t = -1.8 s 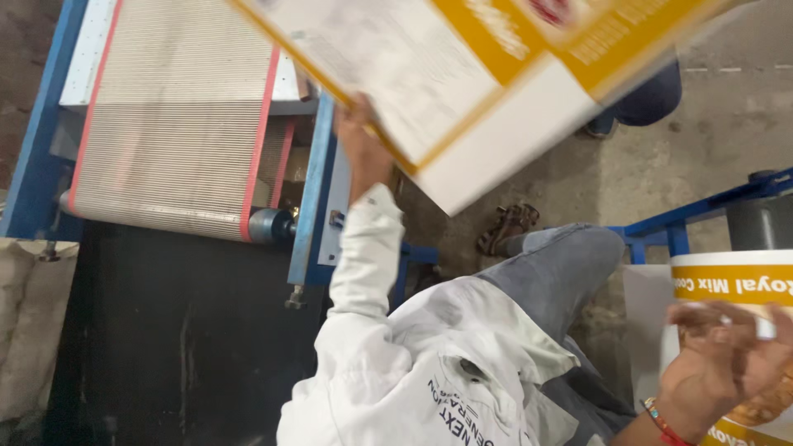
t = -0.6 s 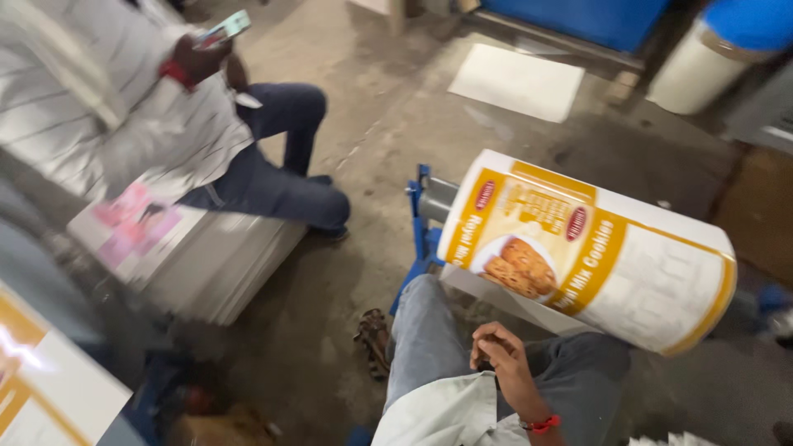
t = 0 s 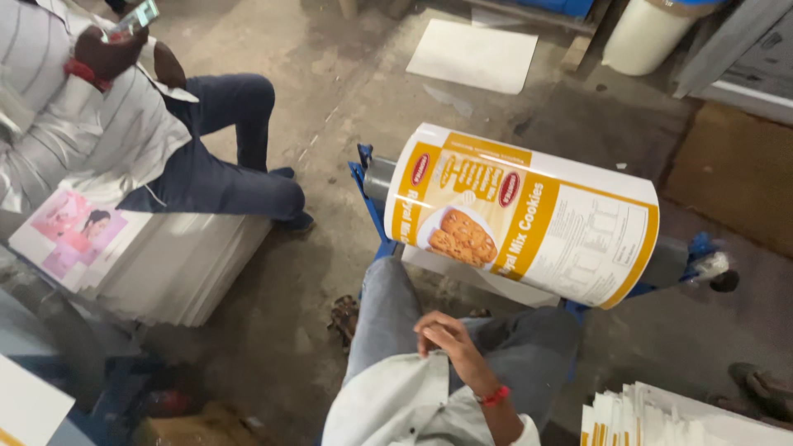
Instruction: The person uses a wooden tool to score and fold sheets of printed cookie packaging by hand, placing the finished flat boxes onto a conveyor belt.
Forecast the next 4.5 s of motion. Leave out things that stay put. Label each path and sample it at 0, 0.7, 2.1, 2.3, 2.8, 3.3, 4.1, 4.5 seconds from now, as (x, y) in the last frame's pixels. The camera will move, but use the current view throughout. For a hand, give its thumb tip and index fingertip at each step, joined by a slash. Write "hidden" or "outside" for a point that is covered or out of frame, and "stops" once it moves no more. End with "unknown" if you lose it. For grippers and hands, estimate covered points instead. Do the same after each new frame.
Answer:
roll of printed cookie packaging: (520, 217) (520, 217) (547, 198) (546, 197) (529, 199) (529, 202) (526, 190) (529, 204)
long red blade tool with wooden handle: hidden (616, 247) (573, 266) (545, 259) (678, 278) (662, 272) (553, 294) (658, 269)
left hand: (118, 357)/(94, 351) (460, 235)/(453, 207) (531, 213)/(532, 156) (505, 176)/(525, 147) (507, 150)/(510, 132) (512, 133)/(515, 122) (498, 227)/(509, 189) (500, 134)/(509, 121)
right hand: (428, 332)/(419, 335) (579, 259)/(571, 264) (583, 254)/(562, 269) (549, 267)/(534, 283) (683, 291)/(650, 282) (660, 269)/(653, 271) (566, 269)/(568, 264) (652, 263)/(649, 269)

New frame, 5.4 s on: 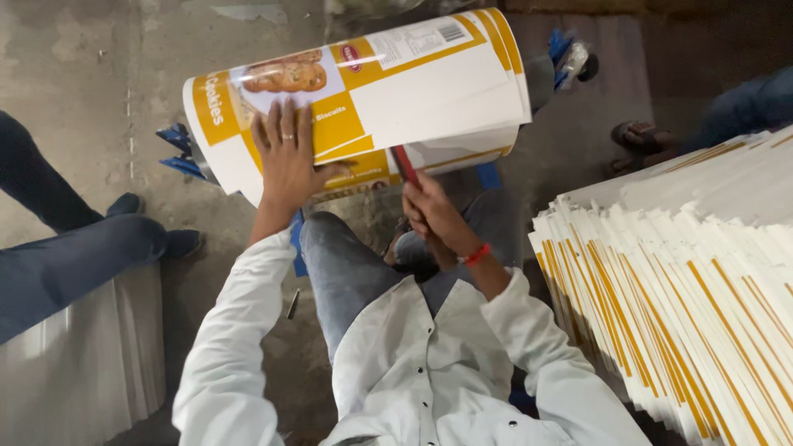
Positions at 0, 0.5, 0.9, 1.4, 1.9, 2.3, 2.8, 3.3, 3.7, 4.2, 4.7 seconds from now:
roll of printed cookie packaging: (357, 105) (359, 117) (344, 109) (355, 100) (359, 112) (361, 108) (359, 119) (372, 118) (351, 121) (361, 116) (373, 124)
long red blade tool with wooden handle: (419, 198) (500, 144) (508, 138) (410, 183) (516, 118) (487, 165) (431, 200) (500, 146) (502, 157) (423, 196) (535, 120)
left hand: (339, 157)/(307, 109) (279, 83)/(276, 64) (298, 144)/(277, 104) (330, 131)/(302, 82) (281, 91)/(275, 65) (305, 135)/(284, 94) (327, 170)/(311, 127) (297, 96)/(288, 72) (310, 154)/(282, 115) (317, 144)/(302, 100) (311, 114)/(292, 81)
right hand: (412, 181)/(416, 189) (494, 142)/(490, 152) (505, 137)/(499, 146) (412, 164)/(407, 169) (510, 115)/(505, 125) (488, 155)/(483, 164) (427, 173)/(427, 185) (496, 145)/(491, 158) (502, 144)/(498, 157) (421, 180)/(425, 190) (504, 131)/(526, 126)

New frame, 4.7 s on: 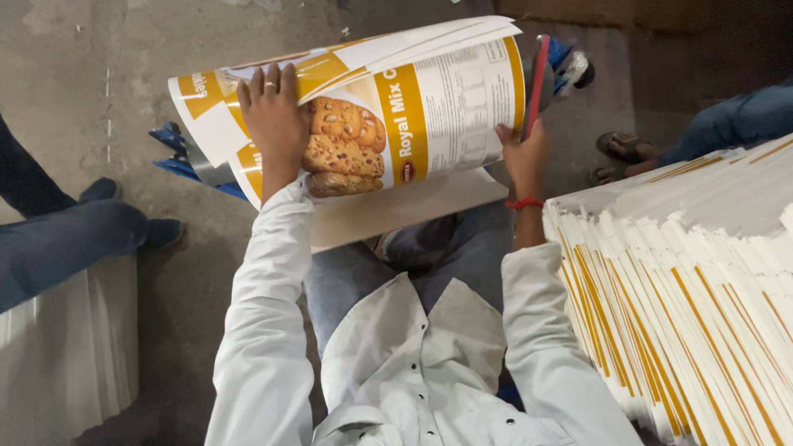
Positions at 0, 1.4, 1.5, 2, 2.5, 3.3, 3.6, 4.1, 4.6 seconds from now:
roll of printed cookie packaging: (369, 114) (322, 124) (323, 122) (338, 120) (328, 128) (335, 119) (334, 114) (335, 128) (338, 127)
long red blade tool with wooden handle: (530, 118) (479, 173) (493, 165) (394, 212) (470, 153) (381, 198) (399, 165) (477, 163) (487, 151)
left hand: (306, 101)/(288, 66) (259, 98)/(255, 68) (262, 90)/(253, 61) (298, 172)/(292, 133) (257, 78)/(253, 60) (296, 158)/(281, 109) (256, 89)/(260, 54) (267, 140)/(257, 100) (261, 93)/(251, 68)
right hand: (500, 127)/(521, 124) (458, 165)/(470, 163) (477, 161)/(476, 165) (409, 174)/(403, 184) (466, 146)/(458, 159) (388, 170)/(385, 181) (404, 158)/(403, 175) (471, 162)/(462, 174) (487, 135)/(478, 145)

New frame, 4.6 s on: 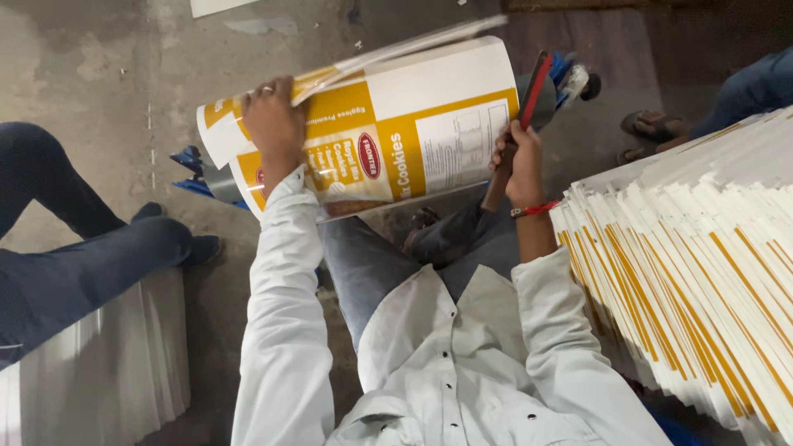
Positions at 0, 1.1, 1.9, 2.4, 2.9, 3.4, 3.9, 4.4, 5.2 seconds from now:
roll of printed cookie packaging: (369, 126) (427, 104) (291, 218) stops
long red blade tool with wooden handle: (518, 131) (450, 175) (480, 337) stops
bunch of printed cookie box sheets: hidden (362, 96) (367, 137) (355, 170) (435, 168) (405, 154) (380, 213) (391, 201) (410, 166)
left hand: (298, 101)/(288, 79) (316, 150)/(315, 121) (322, 205)/(327, 176) (349, 324)/(352, 291) (292, 238)/(287, 237) (312, 258)/(317, 235) (245, 272)/(260, 269) (255, 271)/(265, 264) (235, 228)/(243, 217)
right hand: (517, 118)/(508, 130) (442, 190)/(445, 200) (562, 146)/(535, 162) (512, 228)/(510, 218) (548, 203)/(544, 199) (457, 248)/(450, 234) (503, 179)/(521, 163) (518, 213)/(525, 208) (550, 186)/(555, 160)

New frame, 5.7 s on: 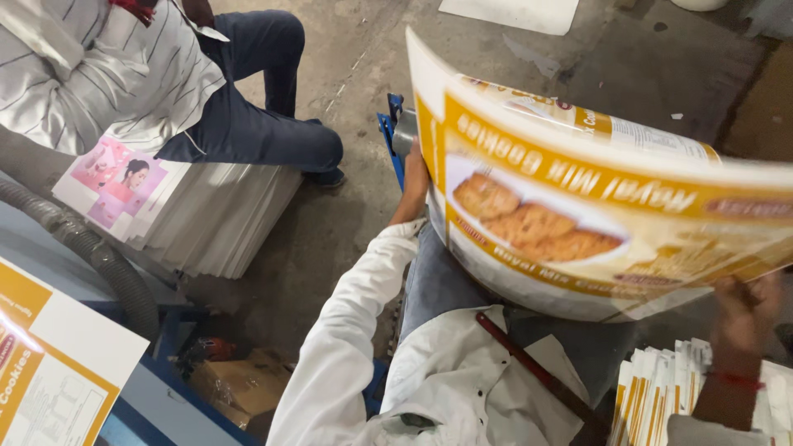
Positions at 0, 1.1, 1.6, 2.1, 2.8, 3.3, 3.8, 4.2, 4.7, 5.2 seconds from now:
bunch of printed cookie box sheets: (582, 211) (598, 213) (586, 227) (621, 206) (632, 182) (596, 193) (598, 204) (583, 202) (366, 264) (256, 289)
left hand: (412, 142)/(434, 152) (544, 221)/(547, 214) (551, 281)/(548, 274) (539, 294)/(534, 284) (489, 134)/(477, 114) (432, 218)/(433, 204) (438, 239)/(436, 227) (429, 271)/(423, 255) (179, 361)/(148, 346) outside
right hand: (721, 280)/(744, 256) (594, 266)/(583, 231) (631, 268)/(602, 212) (705, 125)/(710, 74) (765, 275)/(764, 278) (676, 305)/(693, 293) (646, 334)/(654, 322) (646, 332)/(675, 332) (498, 339)/(527, 301) (412, 342)/(424, 321)

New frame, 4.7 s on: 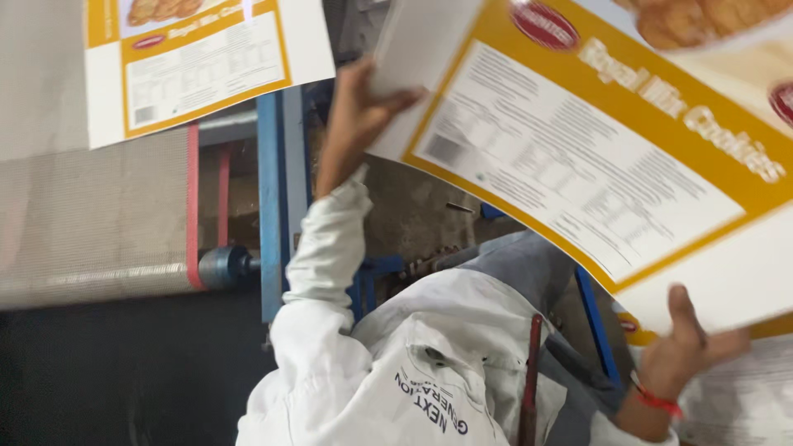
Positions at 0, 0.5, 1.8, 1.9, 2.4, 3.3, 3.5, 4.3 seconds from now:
roll of printed cookie packaging: (731, 384) (731, 384) (731, 384) (731, 384) (731, 384) outside outside outside
long red blade tool with wooden handle: (530, 384) (530, 384) (530, 384) (530, 384) (530, 384) (773, 379) outside outside
bunch of printed cookie box sheets: (632, 124) (509, 86) (205, 3) (201, 4) (205, 30) hidden hidden hidden
left hand: (424, 97)/(411, 69) (316, 118)/(304, 99) (266, 104)/(218, 56) (306, 101)/(262, 50) (306, 74)/(282, 37) outside outside outside
right hand: (670, 293)/(736, 286) (587, 233)/(612, 226) (316, 5)/outside outside (468, 89)/(464, 94) (692, 393)/(690, 390) (786, 397)/(774, 394) outside

